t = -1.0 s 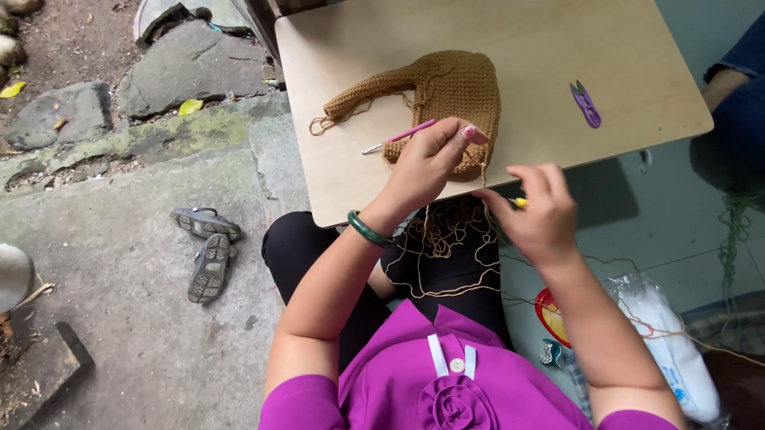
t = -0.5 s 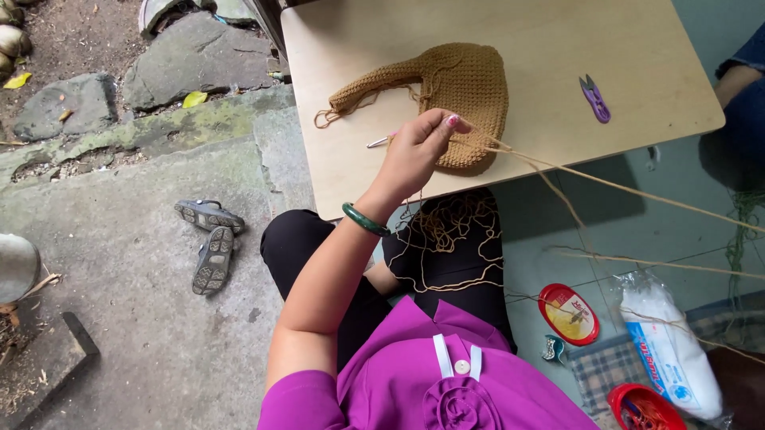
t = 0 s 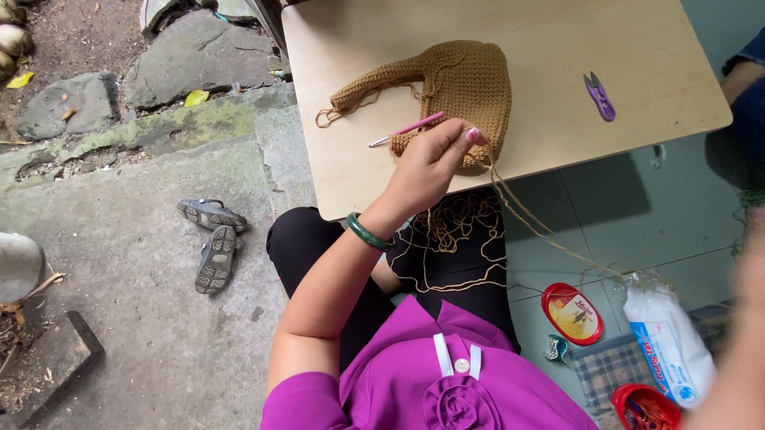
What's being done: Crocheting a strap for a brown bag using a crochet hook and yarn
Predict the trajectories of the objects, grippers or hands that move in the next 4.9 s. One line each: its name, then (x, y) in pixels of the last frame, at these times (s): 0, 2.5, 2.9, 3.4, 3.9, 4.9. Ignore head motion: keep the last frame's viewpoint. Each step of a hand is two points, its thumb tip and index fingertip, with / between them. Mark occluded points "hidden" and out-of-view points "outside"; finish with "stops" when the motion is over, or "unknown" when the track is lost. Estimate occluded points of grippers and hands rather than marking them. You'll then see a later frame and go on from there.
yellow crochet hook: hidden (738, 227) (583, 241) (533, 219) (491, 201) (491, 233)
left hand: (474, 134)/(485, 145) (467, 141)/(480, 149) (450, 138)/(463, 150) (465, 136)/(481, 150) (472, 151)/(498, 150) (475, 171)/(477, 179)
right hand: (748, 249)/(756, 209) (645, 200)/(653, 189) (552, 229)/(544, 233) unknown

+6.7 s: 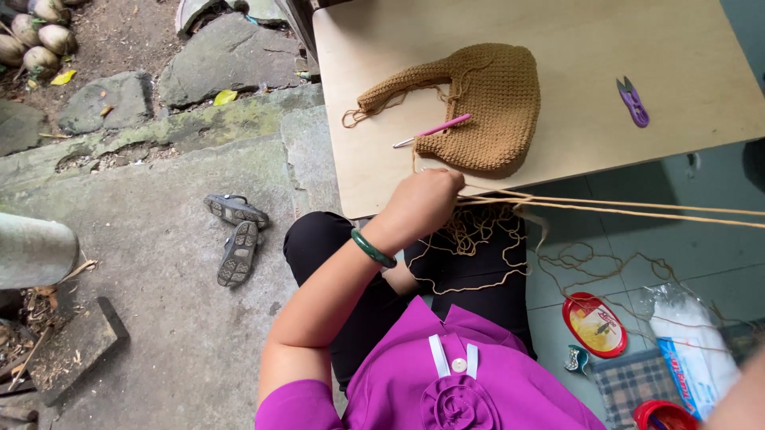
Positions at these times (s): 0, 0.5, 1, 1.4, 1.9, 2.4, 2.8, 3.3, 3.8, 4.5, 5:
yellow crochet hook: hidden hidden (757, 251) (489, 227) (492, 226) (495, 226) (497, 225) (613, 236) (747, 248) hidden hidden
loose brown yarn: (473, 229) (475, 226) (475, 228) (459, 237) (478, 228) (482, 228) (460, 237) (473, 225) (481, 225) (474, 226) (485, 238)
left hand: (448, 191)/(451, 196) (404, 149)/(407, 151) (450, 165)/(446, 180) (455, 168)/(454, 184) (436, 135)/(427, 161) (475, 156)/(468, 185) (472, 161)/(463, 191) (438, 140)/(438, 169) (474, 146)/(465, 179) (453, 137)/(447, 167) (518, 179)/(510, 184)

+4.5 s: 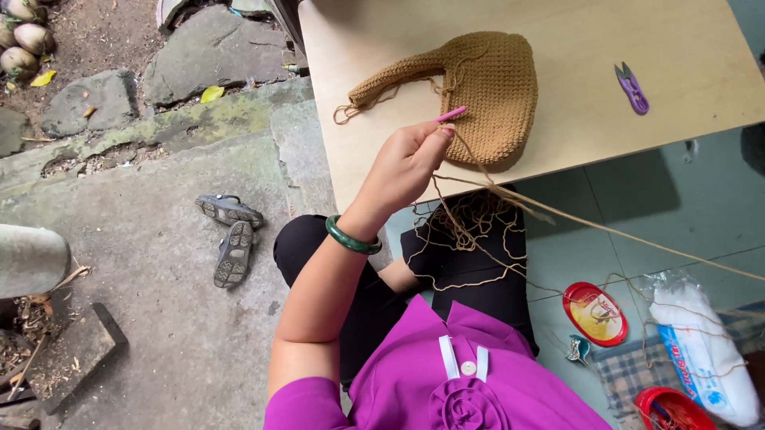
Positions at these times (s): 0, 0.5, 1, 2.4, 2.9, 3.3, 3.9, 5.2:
brown crocheted bag: (488, 91) (488, 91) (488, 91) (488, 91) (492, 80) (472, 95) (429, 226) (430, 245)
pink crochet hook: (445, 116) (445, 116) (445, 116) (445, 116) (410, 126) (450, 121) (481, 164) (466, 180)
yellow crochet hook: hidden hidden (511, 273) (589, 69) (591, 85) stops
loose brown yarn: (471, 222) (483, 235) (467, 234) (468, 234) (469, 229) (464, 231) (464, 251) (471, 253)
left hand: (447, 132)/(442, 163) (517, 176)/(508, 181) (406, 288)/(408, 274) (355, 243)/(341, 243) (429, 165)/(413, 145) (425, 152)/(434, 148) (469, 206)/(440, 117) (469, 178)/(464, 172)
right hand: (652, 266)/(648, 260) (668, 238)/(673, 190) (498, 278)/(498, 263) (576, 45)/(582, 36) (437, 121)/(418, 111) (477, 133)/(460, 121) (492, 185)/(506, 171) (523, 181)/(500, 149)

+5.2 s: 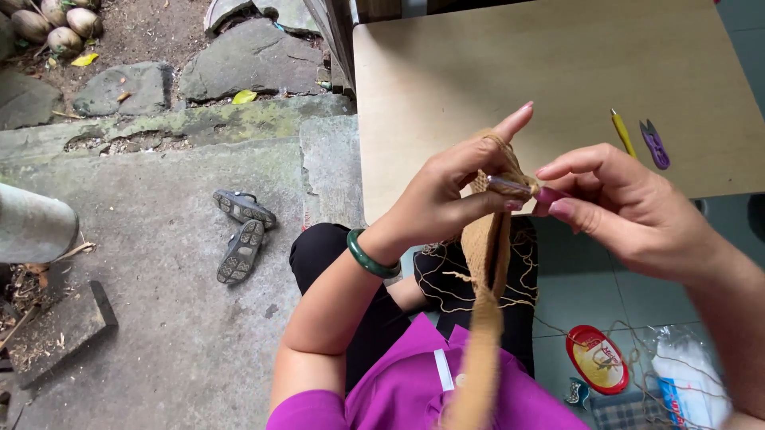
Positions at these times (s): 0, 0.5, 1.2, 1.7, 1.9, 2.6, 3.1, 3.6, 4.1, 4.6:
brown crocheted bag: (485, 251) (449, 278) (456, 292) (458, 296) (458, 297) (456, 291) (451, 291) (461, 293) stops
pink crochet hook: (538, 192) (496, 216) (494, 234) (492, 235) (491, 234) (494, 232) (501, 242) (510, 252) (509, 254) (502, 252)
loose brown yarn: (508, 269) (498, 271) (497, 280) (498, 281) (498, 281) (500, 280) (499, 280) (502, 285) stops
left hand: (518, 199)/(514, 193) (481, 230)/(483, 164) (468, 244)/(460, 169) (467, 256)/(469, 173) (464, 253)/(469, 175) (462, 248)/(469, 174) (461, 252)/(464, 163) (464, 260)/(468, 177) (467, 259)/(482, 195) (465, 249)/(473, 173)
right hand: (561, 211)/(543, 179) (504, 221)/(502, 204) (499, 234)/(486, 224) (496, 236)/(482, 226) (496, 234)/(483, 225) (499, 233)/(488, 223) (510, 245)/(499, 239) (518, 255)/(508, 249) (517, 259)/(507, 248) (510, 261)/(497, 235)

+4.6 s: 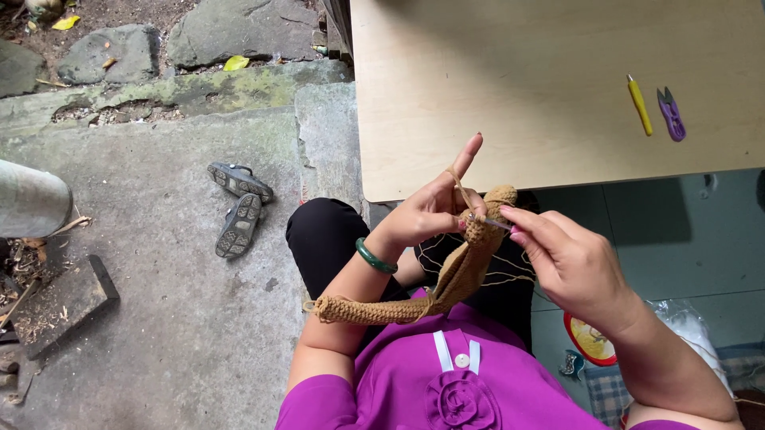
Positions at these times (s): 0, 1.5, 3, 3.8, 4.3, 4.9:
brown crocheted bag: (464, 270) (455, 281) (457, 270) (439, 234) (451, 248) (469, 259)
pink crochet hook: (510, 228) (518, 229) (505, 225) (496, 221) (491, 218) (509, 224)
loose brown yarn: (507, 265) (510, 264) (503, 265) (501, 261) (486, 263) (506, 261)
left hand: (469, 224)/(480, 143) (479, 242)/(496, 156) (485, 241)/(500, 166) (483, 226)/(503, 187) (476, 222)/(454, 145) (474, 217)/(494, 157)
right hand: (517, 237)/(504, 210) (545, 236)/(524, 227) (512, 236)/(490, 213) (535, 246)/(499, 224) (493, 225)/(492, 205) (540, 243)/(508, 216)

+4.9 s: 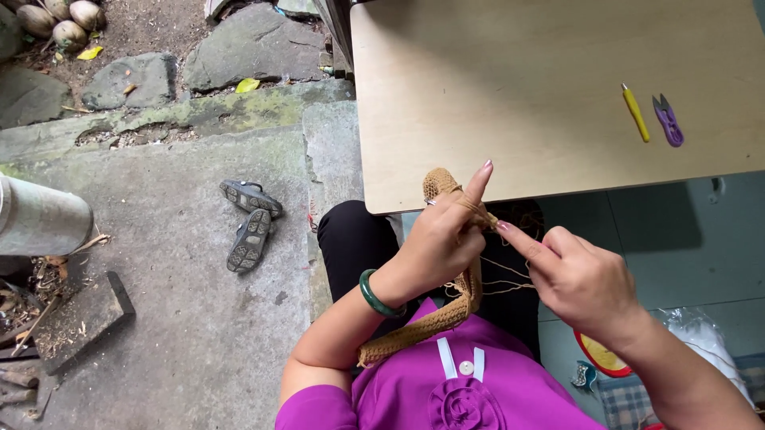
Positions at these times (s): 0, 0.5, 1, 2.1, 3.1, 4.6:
brown crocheted bag: (467, 269) (467, 272) (471, 271) (484, 264) (487, 236) (506, 240)
pink crochet hook: (507, 233) (504, 228) (523, 229) (547, 240) (492, 200) (518, 209)
loose brown yarn: (504, 270) (499, 274) (509, 268) (518, 267) (469, 275) (470, 267)
left hand: (472, 228)/(487, 169) (495, 241)/(499, 178) (472, 243)/(479, 235) (498, 233)/(520, 192) (479, 206)/(480, 173) (500, 226)/(499, 201)
right hand: (538, 252)/(504, 225) (510, 241)/(501, 215) (549, 238)/(527, 227) (557, 244)/(515, 228) (498, 208)/(505, 188) (521, 218)/(524, 198)

